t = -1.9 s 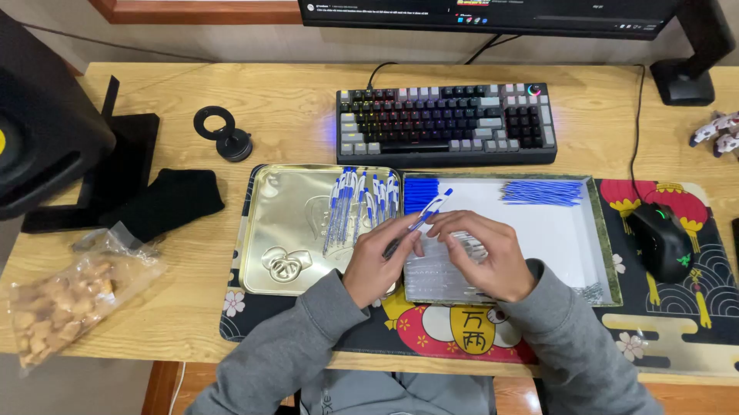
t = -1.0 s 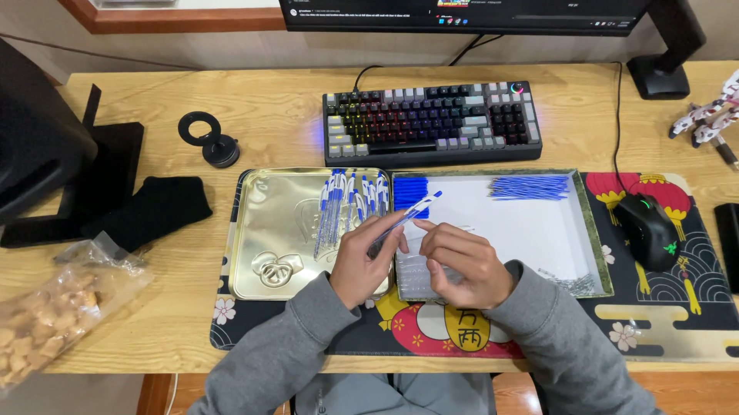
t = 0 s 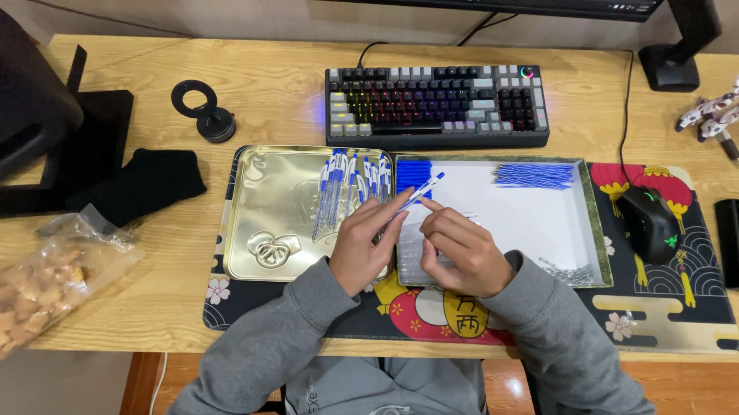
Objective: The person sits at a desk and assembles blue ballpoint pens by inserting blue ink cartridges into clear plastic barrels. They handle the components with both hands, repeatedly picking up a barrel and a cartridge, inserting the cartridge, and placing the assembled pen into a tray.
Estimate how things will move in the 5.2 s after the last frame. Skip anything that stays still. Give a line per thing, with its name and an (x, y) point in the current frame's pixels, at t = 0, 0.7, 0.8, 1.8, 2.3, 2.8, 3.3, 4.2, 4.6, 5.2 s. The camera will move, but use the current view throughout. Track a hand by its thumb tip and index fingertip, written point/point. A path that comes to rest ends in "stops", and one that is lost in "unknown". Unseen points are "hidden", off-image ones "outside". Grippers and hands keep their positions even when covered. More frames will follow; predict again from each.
clear pen barrel with white clip: (409, 202) (414, 204) (416, 204) (424, 222) (400, 208) (420, 221) (420, 217) (441, 169) (441, 168) (422, 178)
blue pen plunger: (439, 178) (438, 177) (439, 181) (469, 208) (515, 170) hidden hidden hidden hidden hidden
left hand: (400, 215)/(410, 188) (406, 221)/(416, 191) (405, 223)/(416, 194) (409, 230)/(424, 215) (389, 215)/(407, 211) (413, 231)/(423, 215) (412, 223)/(419, 211) (409, 183)/(406, 172) (411, 179)/(415, 152) (410, 170)/(416, 143)
right hand: (419, 237)/(427, 254) (412, 241)/(425, 258) (420, 239)/(431, 262) (479, 192)/(488, 236) (546, 166)/(519, 197) (437, 225)/(442, 235) (451, 203)/(444, 198) (489, 171)/(479, 164) (486, 173)/(477, 161) (449, 203)/(444, 189)

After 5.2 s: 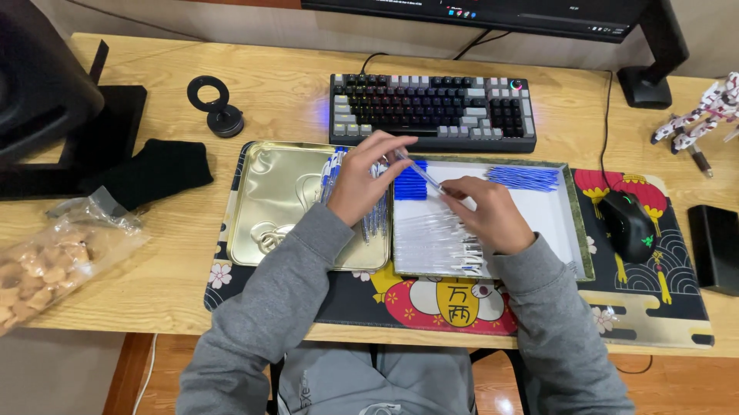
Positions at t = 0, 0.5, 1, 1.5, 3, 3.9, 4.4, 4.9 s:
clear pen barrel with white clip: (420, 172) (429, 179) (422, 168) (427, 176) (414, 150) (435, 165) (451, 196) (455, 209)
blue ink cartridge: hidden hidden hidden hidden (528, 174) (514, 183) hidden hidden
left hand: (410, 162)/(417, 137) (415, 181)/(417, 179) (410, 165)/(414, 161) (418, 167)/(425, 167) (407, 158)/(407, 147) (423, 176)/(424, 163) (430, 190)/(444, 189) (445, 203)/(454, 202)
right hand: (445, 197)/(440, 184) (454, 187)/(449, 177) (458, 185)/(451, 173) (454, 195)/(447, 186) (553, 177)/(549, 176) (523, 185)/(515, 189) (495, 213)/(483, 193) (491, 219)/(480, 208)

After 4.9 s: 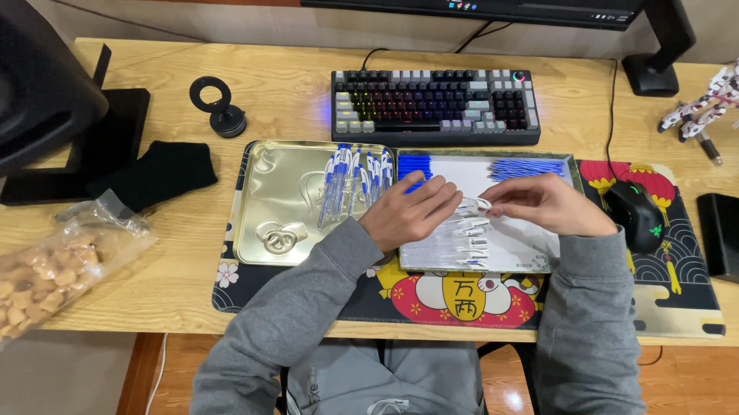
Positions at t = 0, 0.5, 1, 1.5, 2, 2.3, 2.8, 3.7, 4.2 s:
clear pen barrel with white clip: (457, 202) (456, 202) (457, 201) (462, 203) (449, 221) (441, 220) (446, 217) (448, 206) (444, 207)
left hand: (447, 197)/(456, 195) (446, 196)/(455, 194) (457, 199)/(456, 201) (452, 210)/(449, 198) (448, 228)/(449, 223) (443, 227)/(441, 224) (443, 219)/(440, 219) (440, 215)/(428, 222) (438, 205)/(427, 209)
right hand: (494, 211)/(483, 201) (489, 216)/(479, 203) (486, 212)/(476, 205) (511, 189)/(503, 189) (528, 204)/(513, 207) (536, 212)/(524, 224) (513, 198)/(500, 204) (481, 191)/(476, 186) (469, 203)/(463, 198)

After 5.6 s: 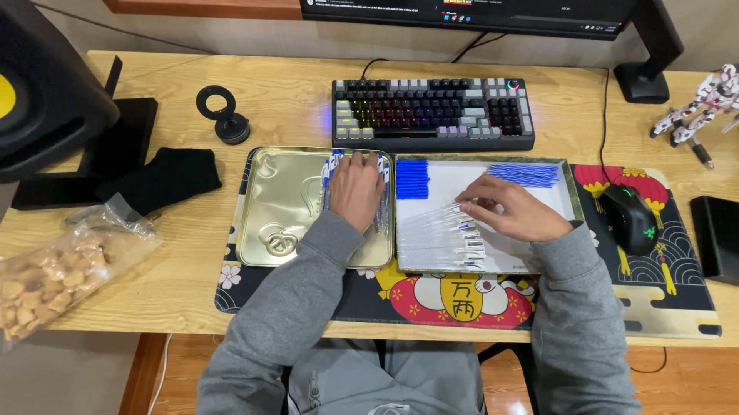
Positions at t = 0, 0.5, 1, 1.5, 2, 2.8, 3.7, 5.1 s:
clear pen barrel with white clip: hidden hidden (398, 161) (428, 180) (434, 177) (440, 180) (444, 190) (428, 173)
blue pen plunger: hidden hidden (412, 138) (451, 163) (451, 158) (458, 167) (479, 182) (458, 150)
left hand: (378, 178)/(372, 168) (375, 182)/(370, 158) (403, 159)/(406, 136) (430, 188)/(444, 167) (430, 187)/(445, 153) (426, 207)/(448, 158) (439, 197)/(454, 179) (433, 183)/(437, 168)
right hand: (463, 206)/(458, 203) (463, 210)/(459, 203) (471, 188)/(466, 189) (441, 223)/(434, 230) (427, 228)/(436, 230) (453, 197)/(446, 228) (488, 172)/(478, 198) (440, 212)/(438, 221)

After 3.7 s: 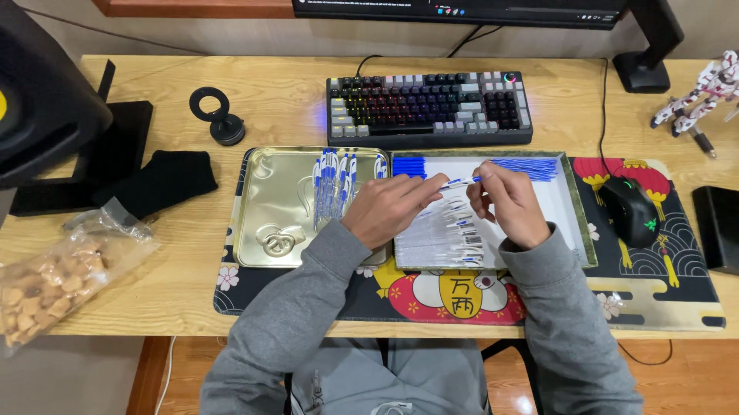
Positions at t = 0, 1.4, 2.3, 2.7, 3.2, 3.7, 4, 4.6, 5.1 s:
clear pen barrel with white clip: (440, 188) (424, 170) (433, 171) (431, 175) (444, 196) (434, 191) (401, 165) (395, 160) (388, 154)
blue pen plunger: (476, 179) (453, 146) (454, 147) (451, 152) (463, 170) (476, 188) (485, 166) (418, 170) (410, 167)
left hand: (435, 195)/(450, 177) (429, 181)/(432, 165) (430, 184)/(436, 157) (427, 185)/(432, 163) (437, 202)/(451, 191) (426, 193)/(432, 193) (398, 167)/(403, 189) (395, 162)/(401, 177) (387, 157)/(395, 169)
right hand: (485, 169)/(475, 195) (436, 210)/(434, 219) (431, 217)/(437, 224) (441, 204)/(441, 228) (480, 175)/(474, 218) (487, 169)/(485, 221) (499, 163)/(493, 176) (421, 168)/(417, 164) (418, 175)/(414, 166)

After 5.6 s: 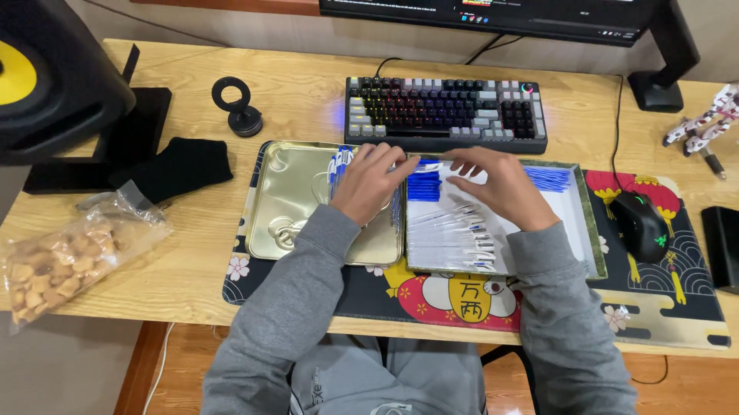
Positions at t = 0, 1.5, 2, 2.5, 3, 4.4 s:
clear pen barrel with white clip: (418, 158) (401, 146) (416, 165) (415, 162) (419, 165) (455, 192)
blue ink cartridge: hidden (467, 142) (494, 165) (540, 176) (526, 176) hidden
left hand: (400, 167)/(415, 162) (401, 151)/(410, 133) (415, 167)/(422, 160) (414, 163)/(423, 158) (416, 167)/(427, 159) (449, 197)/(452, 199)
right hand: (450, 182)/(445, 156) (503, 153)/(494, 155) (499, 165)/(487, 165) (553, 183)/(548, 189) (534, 175)/(531, 196) (466, 188)/(456, 182)

